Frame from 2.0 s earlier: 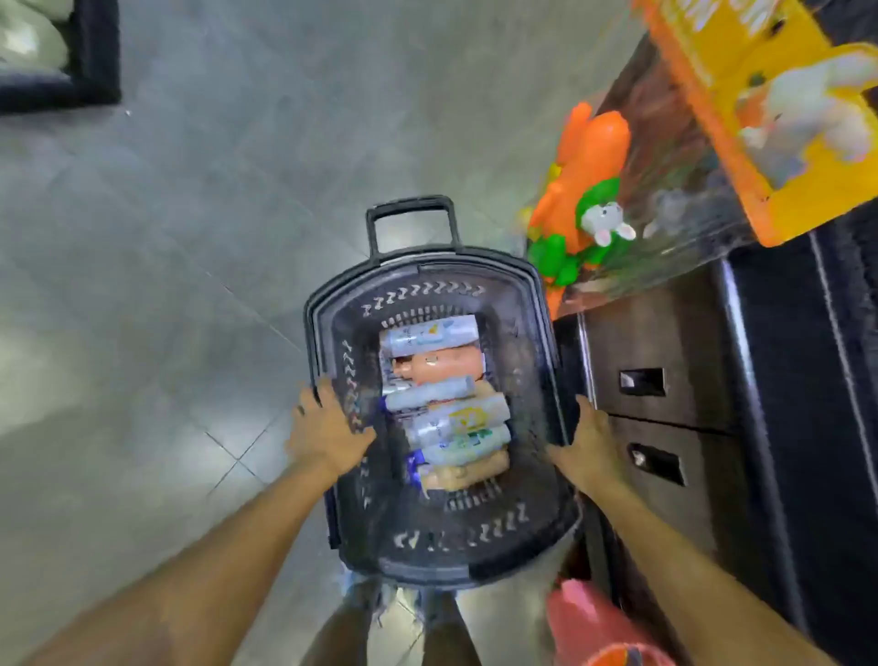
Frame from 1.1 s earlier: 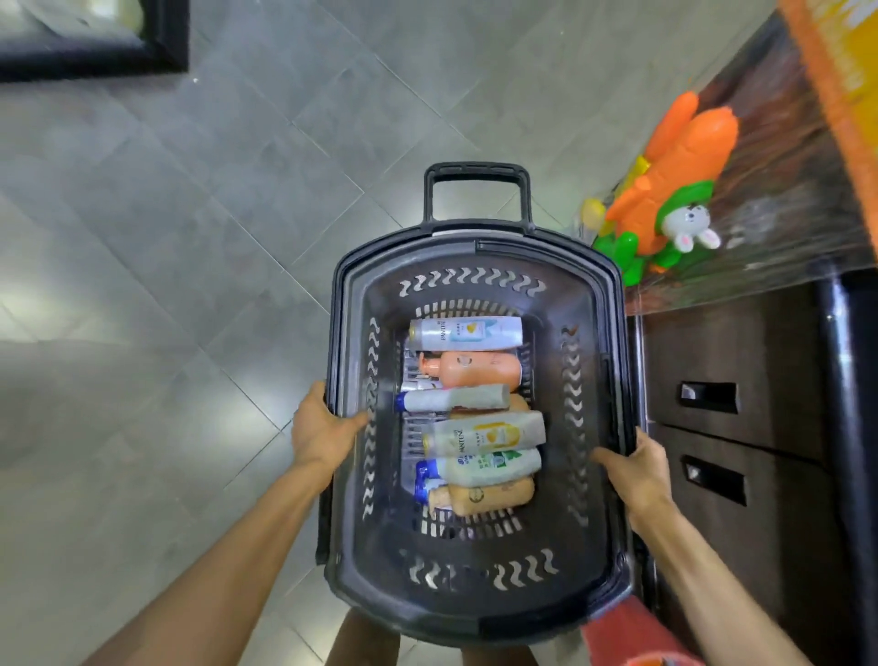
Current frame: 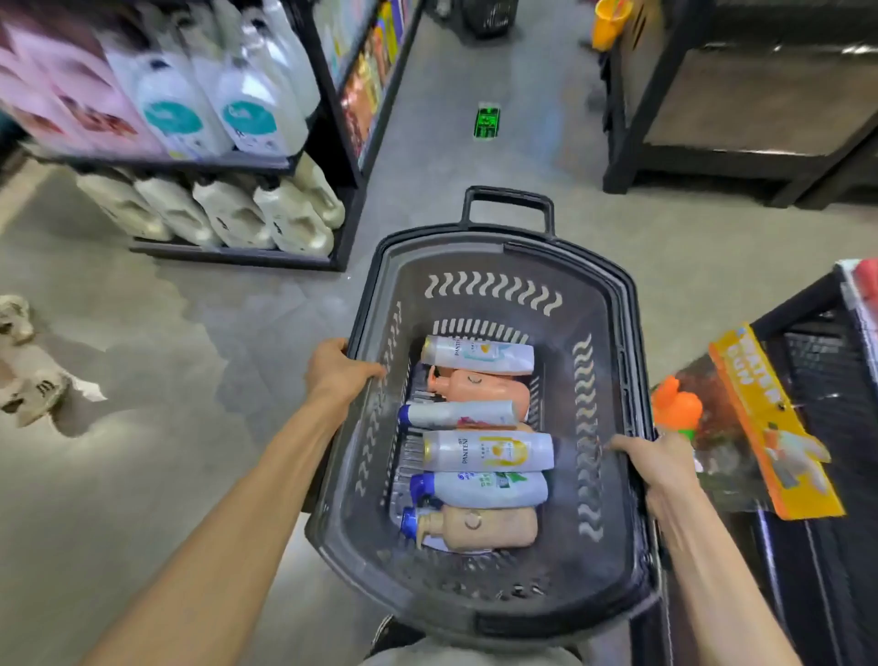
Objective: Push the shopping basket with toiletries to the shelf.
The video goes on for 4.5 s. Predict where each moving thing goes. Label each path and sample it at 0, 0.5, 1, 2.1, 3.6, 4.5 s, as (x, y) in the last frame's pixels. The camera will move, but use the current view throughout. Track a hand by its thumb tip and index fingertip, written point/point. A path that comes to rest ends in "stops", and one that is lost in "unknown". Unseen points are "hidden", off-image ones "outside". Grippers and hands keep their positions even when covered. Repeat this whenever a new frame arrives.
black plastic shopping basket: (487, 433) (478, 280) (466, 169) (449, 34) (428, 105) (425, 101)
white and yellow Pantene bottle: (488, 450) (482, 250) (465, 117) outside (426, 72) (420, 72)
white and pink Head & Shoulders bottle with blue cap: (458, 415) (456, 233) (447, 108) outside (419, 67) (412, 66)
white and green Head & Shoulders pump bottle: (481, 489) (484, 320) (469, 198) (454, 54) (428, 125) (421, 125)
white and light blue Pantene bottle: (479, 356) (470, 227) (462, 134) (446, 20) (428, 93) (424, 94)
tan pump bottle: (480, 527) (484, 358) (468, 233) (456, 82) (428, 144) (423, 145)
tan pump bottle: hidden hidden hidden (466, 21) (438, 101) (433, 103)
left hand: (388, 374)/(368, 354) (398, 207)/(368, 206) (398, 85)/(363, 83) outside (391, 68)/(381, 69) (395, 59)/(381, 51)
right hand: (607, 447)/(615, 429) (573, 234)/(575, 222) (538, 107)/(542, 102) outside (453, 76)/(456, 74) (447, 48)/(455, 38)

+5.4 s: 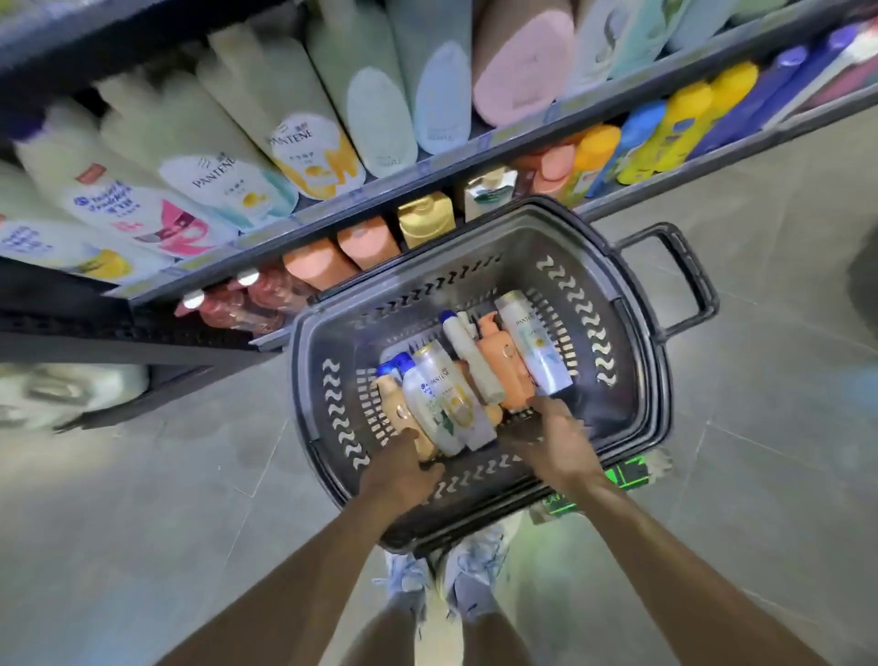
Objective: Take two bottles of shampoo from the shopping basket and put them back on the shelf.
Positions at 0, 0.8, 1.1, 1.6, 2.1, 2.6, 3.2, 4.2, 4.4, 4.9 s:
white and yellow Pantene bottle: (454, 394) (458, 394) (460, 393) (436, 393) (333, 345) hidden hidden hidden hidden hidden
white and pink Head & Shoulders bottle with blue cap: (472, 357) (464, 349) (479, 365) (475, 379) (433, 339) hidden hidden hidden hidden outside
left hand: (444, 462)/(423, 437) (468, 383)/(434, 368) (476, 395)/(445, 373) (451, 395)/(423, 372) (356, 355)/(321, 312) unknown
right hand: (517, 441)/(528, 404) (465, 371)/(478, 353) (484, 399)/(492, 365) (488, 408)/(483, 372) (415, 376)/(422, 338) unknown

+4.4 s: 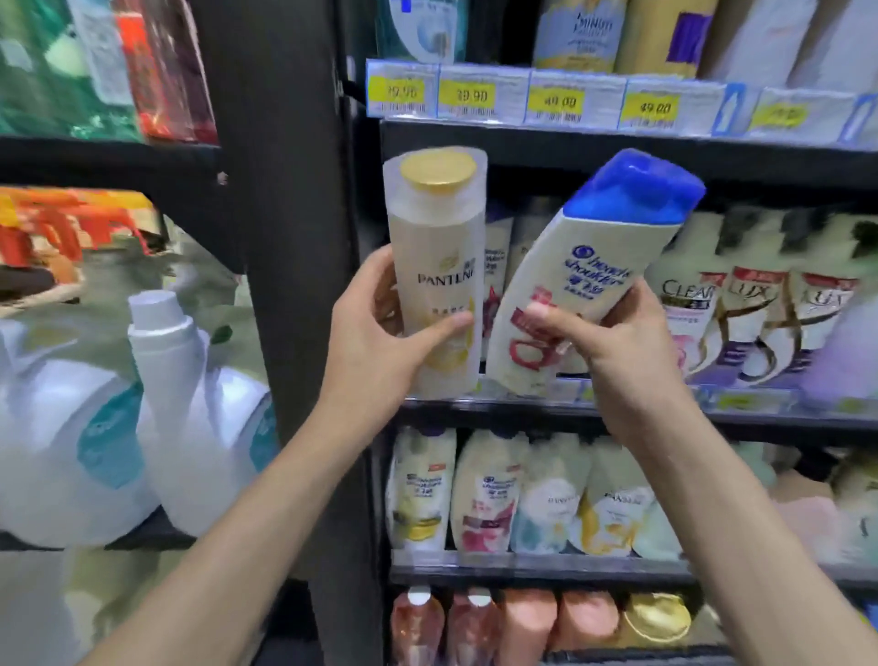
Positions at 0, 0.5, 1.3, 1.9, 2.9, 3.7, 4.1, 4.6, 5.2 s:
white and yellow Pantene bottle: (439, 272) (433, 259) (430, 287) (429, 284) (450, 285) (442, 286) (439, 285) (455, 277) (586, 265)
white and pink Head & Shoulders bottle with blue cap: (586, 272) (513, 290) (502, 296) (501, 295) (520, 296) (520, 294) (519, 294) (500, 293) (491, 289)
left hand: (471, 317)/(430, 257) (463, 292)/(423, 225) (451, 301)/(411, 226) (452, 315)/(398, 251) (468, 343)/(422, 305) (457, 348)/(415, 312) (455, 346)/(416, 321) (478, 340)/(435, 285) (578, 337)/(549, 275)
right hand: (526, 312)/(563, 265) (481, 318)/(503, 283) (477, 325)/(502, 305) (483, 320)/(504, 303) (499, 323)/(521, 304) (497, 341)/(521, 313) (497, 338)/(521, 314) (473, 349)/(499, 325) (566, 307)/(586, 263)

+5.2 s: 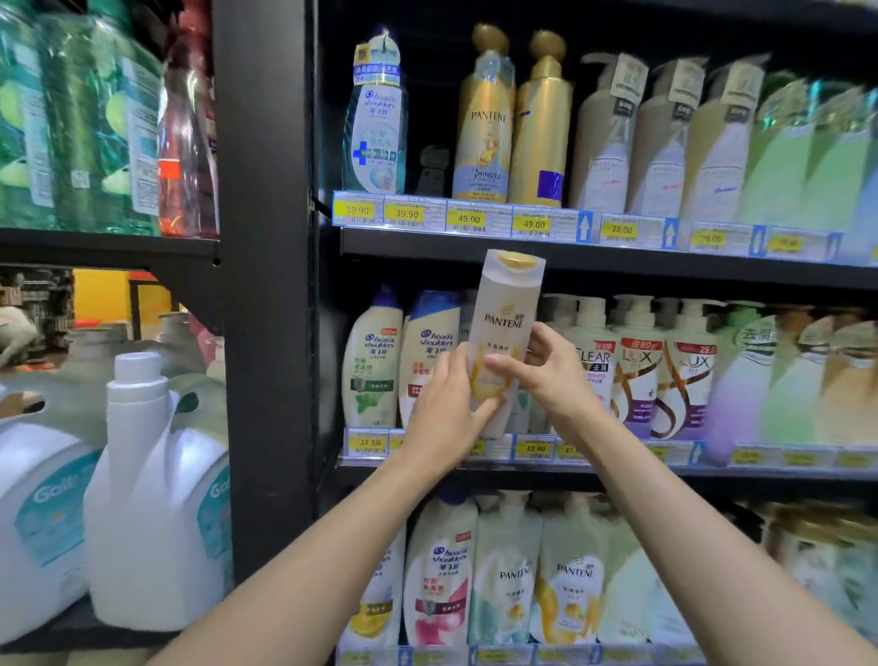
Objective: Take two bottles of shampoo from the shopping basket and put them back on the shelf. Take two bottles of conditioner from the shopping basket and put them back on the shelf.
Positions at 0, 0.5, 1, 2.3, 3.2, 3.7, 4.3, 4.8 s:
white and yellow Pantene bottle: (501, 332) (491, 361) (482, 363) hidden hidden hidden hidden (486, 363)
white and pink Head & Shoulders bottle with blue cap: (429, 354) (432, 358) (431, 360) hidden hidden hidden hidden (444, 374)
white and green Head & Shoulders pump bottle: hidden hidden hidden outside outside outside outside (463, 557)
white and light blue Pantene bottle: hidden hidden hidden outside outside outside outside (574, 524)
left hand: (501, 392)/(475, 343) (443, 381)/(402, 329) (440, 399)/(400, 345) outside outside outside outside (482, 548)/(454, 488)
right hand: (487, 363)/(501, 331) (481, 381)/(492, 357) (476, 386)/(497, 368) outside outside outside outside (559, 594)/(565, 508)

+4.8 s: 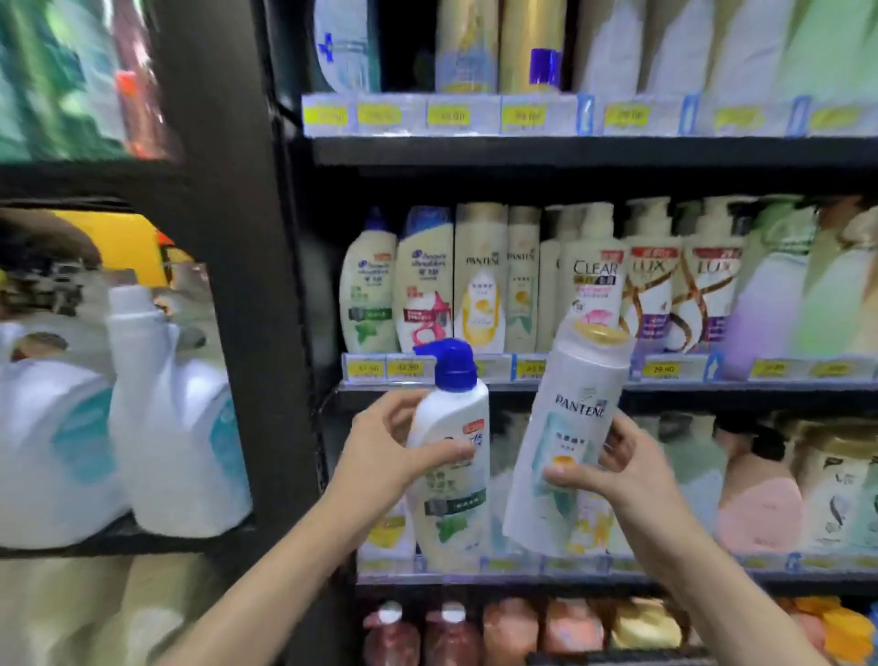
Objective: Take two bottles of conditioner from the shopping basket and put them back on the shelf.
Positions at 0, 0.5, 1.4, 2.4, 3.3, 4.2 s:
white and green Head & Shoulders pump bottle: (449, 464) (356, 252) (374, 281) (369, 278) (367, 280) hidden
white and light blue Pantene bottle: (567, 434) (566, 253) (541, 255) (529, 280) (529, 282) hidden
left hand: (470, 458)/(445, 404) (379, 244)/(357, 203) (377, 256)/(362, 230) (402, 290)/(398, 224) (486, 239)/(475, 208) outside/(694, 663)
right hand: (548, 498)/(560, 420) (528, 294)/(559, 245) (520, 280)/(545, 237) (509, 295)/(548, 258) (520, 253)/(535, 189) outside

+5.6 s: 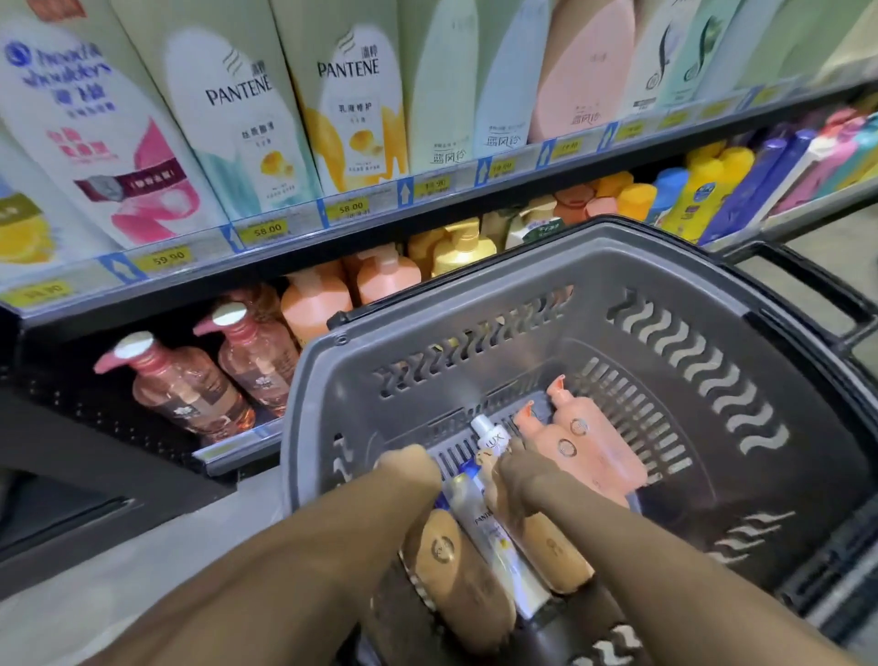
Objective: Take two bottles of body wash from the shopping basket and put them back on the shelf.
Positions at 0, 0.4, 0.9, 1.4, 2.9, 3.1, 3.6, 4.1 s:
tan pump bottle: (456, 574) (475, 568) (493, 558) (489, 554) hidden hidden hidden hidden
tan pump bottle: (540, 533) (532, 529) (529, 483) (522, 465) hidden hidden hidden hidden
left hand: (411, 496)/(403, 480) (426, 562)/(430, 508) (484, 541)/(456, 502) (505, 560)/(484, 518) unknown
right hand: (530, 490)/(541, 467) (498, 522)/(493, 445) (508, 477)/(520, 443) (492, 460)/(508, 426) unknown

